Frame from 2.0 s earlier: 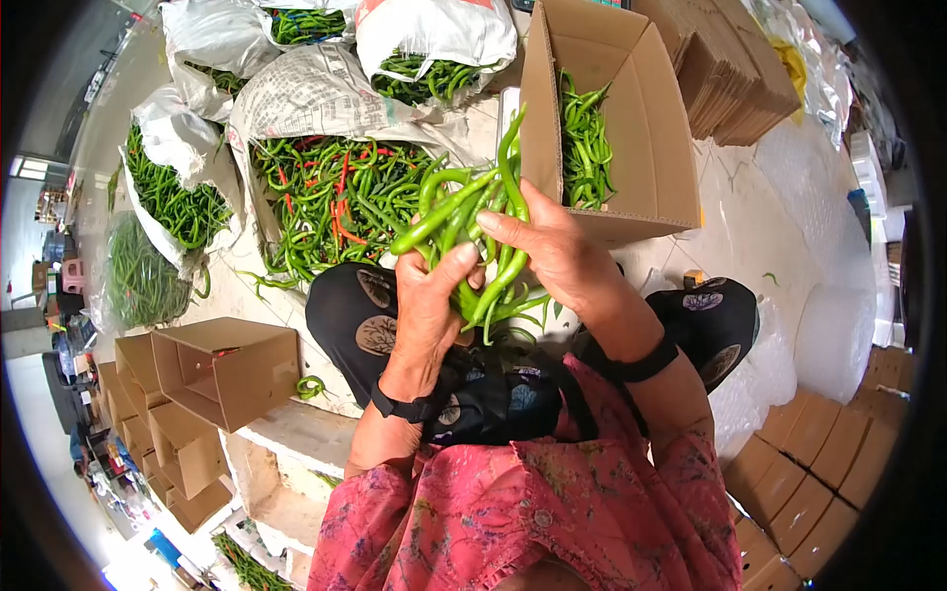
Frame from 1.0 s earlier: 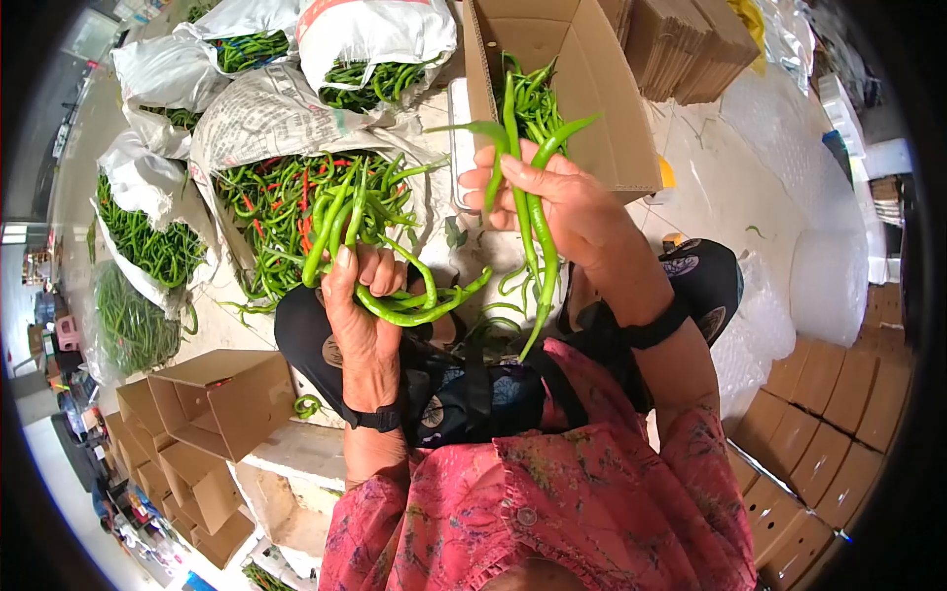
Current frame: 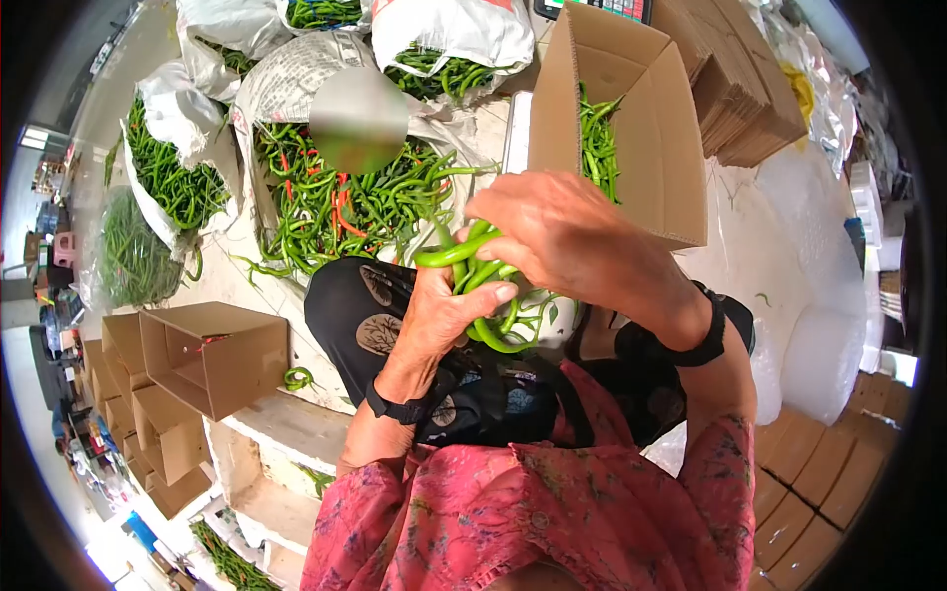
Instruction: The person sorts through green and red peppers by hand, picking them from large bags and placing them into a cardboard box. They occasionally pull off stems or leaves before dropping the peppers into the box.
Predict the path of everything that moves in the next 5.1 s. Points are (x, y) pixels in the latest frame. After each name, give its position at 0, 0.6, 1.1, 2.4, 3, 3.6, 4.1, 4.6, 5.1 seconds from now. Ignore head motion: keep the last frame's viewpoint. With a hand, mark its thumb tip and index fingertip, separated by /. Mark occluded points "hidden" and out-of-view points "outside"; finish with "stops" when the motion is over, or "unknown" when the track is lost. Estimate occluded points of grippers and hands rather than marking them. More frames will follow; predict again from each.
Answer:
bunch of green peppers: (476, 269) (504, 263) (414, 261) (459, 273) (505, 285) (520, 274) (547, 265) (604, 265) (723, 243)
few curled green peppers: hidden (513, 225) (585, 172) hidden hidden hidden hidden hidden hidden
left hand: (512, 289)/(502, 243) (516, 284)/(511, 231) (413, 230)/(402, 214) (450, 248)/(455, 215) (509, 263)/(511, 238) (476, 256)/(499, 241) (438, 260)/(472, 246) (445, 274)/(487, 265) (524, 352)/(522, 307)
right hand: (496, 252)/(483, 213) (548, 230)/(555, 220) (611, 150)/(606, 151) (498, 294)/(499, 292) (498, 298)/(507, 281) (521, 252)/(498, 251) (562, 258)/(531, 239) (610, 244)/(577, 226) (747, 196)/(712, 166)

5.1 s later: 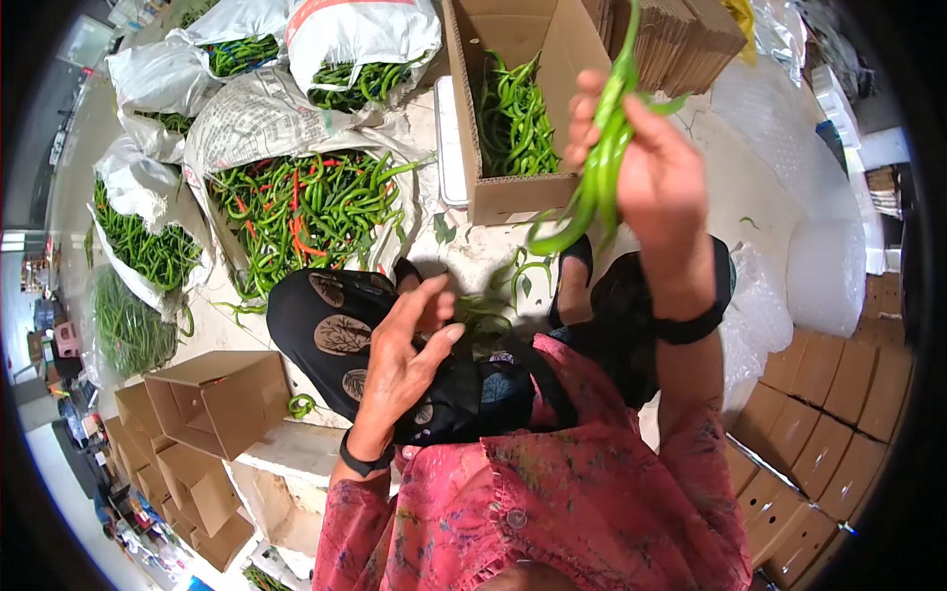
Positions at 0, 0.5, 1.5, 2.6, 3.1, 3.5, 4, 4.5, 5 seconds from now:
bunch of green peppers: (604, 155) (539, 96) (505, 64) hidden hidden hidden hidden hidden hidden
long green pepper with leaf: hidden hidden hidden hidden hidden (519, 176) (556, 84) (574, 98) (607, 117)
left hand: (455, 330)/(443, 285) (293, 238)/(296, 227) (372, 250)/(376, 249) (541, 118)/(552, 127) (524, 156)/(520, 159) (521, 149)/(522, 152) (566, 65)/(558, 74) (577, 78)/(570, 87) (613, 118)/(602, 118)
right hand: (640, 97)/(584, 79) (555, 63)/(551, 84) (594, 74)/(576, 83) (619, 205)/(598, 204) (635, 211)/(616, 205) (623, 220)/(605, 209) (611, 196)/(590, 199) (608, 147)/(609, 127) (624, 133)/(629, 112)

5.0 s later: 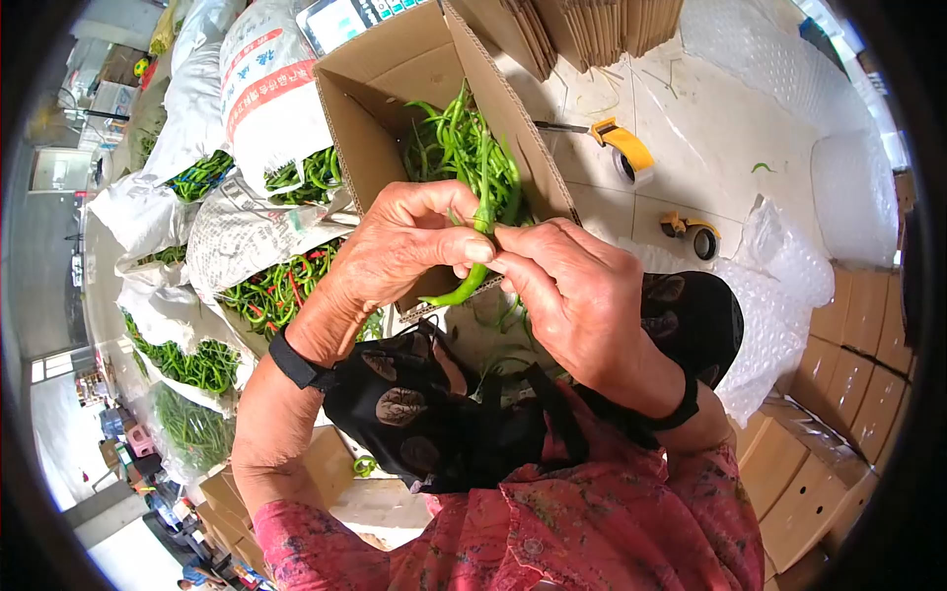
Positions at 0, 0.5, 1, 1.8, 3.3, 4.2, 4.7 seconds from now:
long green pepper with leaf: (478, 251) (493, 251) (400, 168) hidden hidden hidden hidden
bunch of twisted green peppers: hidden hidden hidden hidden hidden (310, 362) (289, 361)
left hand: (487, 248)/(480, 241) (493, 251)/(487, 250) (385, 120)/(399, 142) (301, 386)/(302, 382) (305, 374)/(276, 369) (325, 360)/(319, 358) (296, 366)/(282, 362)
right hand: (507, 262)/(502, 238) (562, 261)/(569, 262) (541, 389)/(526, 372) (477, 390)/(496, 381) (431, 366)/(434, 360) (412, 374)/(412, 366) (413, 380)/(412, 373)

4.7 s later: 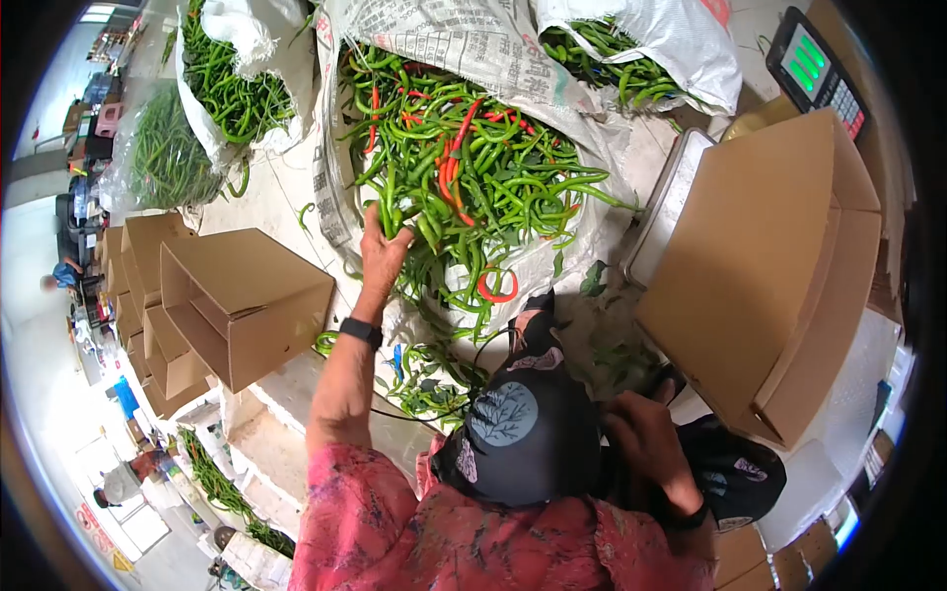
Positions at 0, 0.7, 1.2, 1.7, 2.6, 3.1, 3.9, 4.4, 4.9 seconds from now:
bunch of twisted green peppers: (397, 210) (417, 192) (479, 545) (496, 541) (571, 577) (595, 504) (640, 540) (657, 509) (662, 507)
long curved green pepper: hidden (368, 104) (861, 233) (816, 450) hidden hidden hidden hidden hidden
hooked green pepper: hidden hidden (641, 489) (618, 511) (765, 494) hidden hidden hidden hidden
arched green pepper: hidden hidden hidden hidden hidden hidden (682, 502) (713, 458) (713, 462)
left hand: (403, 225)/(383, 201) (371, 179)/(401, 143) outside/(548, 380) (479, 538)/(579, 485) (561, 587)/(644, 527) (577, 521)/(644, 471) (630, 545)/(654, 493) (665, 512)/(676, 478) (668, 511)/(681, 474)
right hand: (610, 420)/(612, 411) (634, 460)/(635, 447) (779, 506)/(799, 477) (822, 460)/(808, 429) (781, 494)/(760, 465) (765, 507)/(784, 461) (685, 543)/(679, 526) (736, 590)/(746, 573) (817, 451)/(830, 416)

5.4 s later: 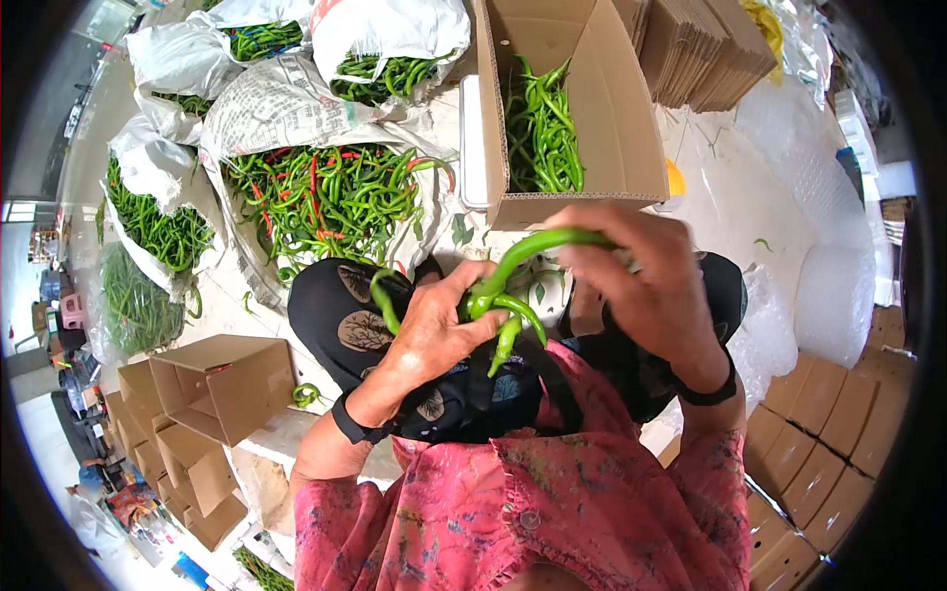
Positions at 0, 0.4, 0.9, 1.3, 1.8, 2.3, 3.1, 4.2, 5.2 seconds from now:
bunch of twisted green peppers: (496, 307) (448, 277) (429, 273) (472, 280) (504, 267) (690, 110) hidden hidden hidden
arched green pepper: (545, 241) (558, 121) hidden hidden hidden hidden hidden hidden hidden
bunch of long curly green peppers: hidden hidden hidden hidden hidden hidden hidden (361, 181) (248, 201)
left hand: (504, 316)/(503, 278) (443, 249)/(473, 229) (412, 252)/(456, 221) (446, 261)/(467, 224) (480, 292)/(457, 243) (522, 93)/(556, 76) (307, 199)/(314, 188) (365, 203)/(375, 181) (251, 194)/(257, 177)
right hand: (580, 241)/(567, 211) (611, 161)/(612, 131) (522, 303)/(494, 285) (494, 307)/(495, 271) (528, 259)/(514, 266) (709, 131)/(693, 107) (560, 213)/(560, 195) (482, 303)/(472, 293) (454, 309)/(450, 299)

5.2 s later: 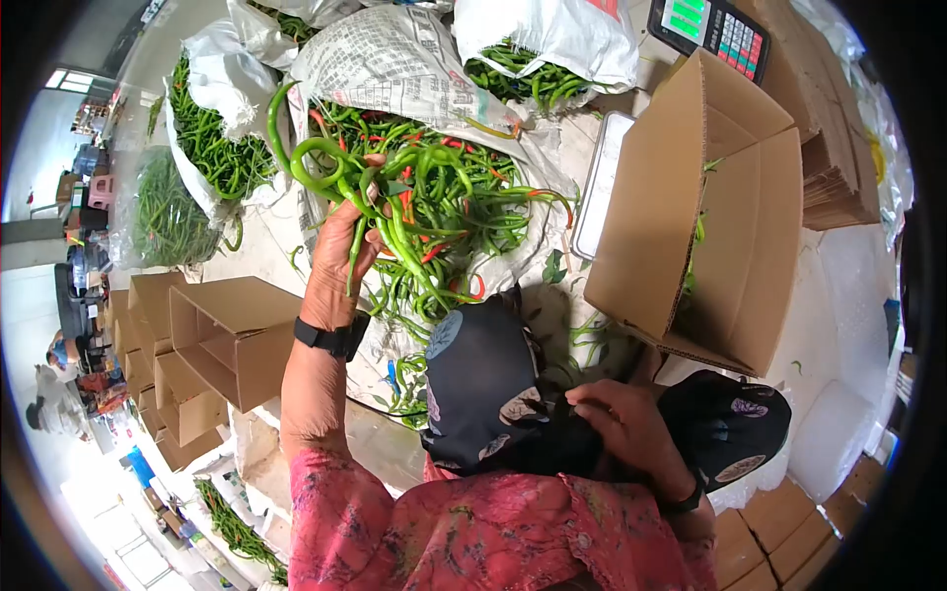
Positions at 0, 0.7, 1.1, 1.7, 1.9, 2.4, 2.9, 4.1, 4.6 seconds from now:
bunch of long curly green peppers: (363, 192) (412, 310) (495, 374) (519, 399) (515, 391) (532, 399) (540, 381) (526, 355) (529, 335)
looped green pepper: hidden hidden (575, 403) (696, 411) (722, 387) hidden hidden hidden hidden
small bunch of green peppers: hidden hidden hidden hidden hidden (583, 441) (600, 405) (694, 372) (748, 361)
left hand: (371, 186)/(380, 162) (444, 332)/(459, 227) (517, 397)/(521, 327) (528, 402)/(539, 345) (518, 398)/(536, 349) (549, 407)/(558, 361) (548, 396)/(552, 346) (545, 388)/(556, 338) (543, 351)/(548, 319)
right hand: (582, 409)/(579, 396) (583, 417)/(592, 384) (587, 409)/(592, 397) (668, 429)/(640, 415) (717, 405)/(686, 388) (607, 458)/(632, 434) (588, 438)/(601, 412) (676, 364)/(648, 346) (730, 371)/(702, 332)

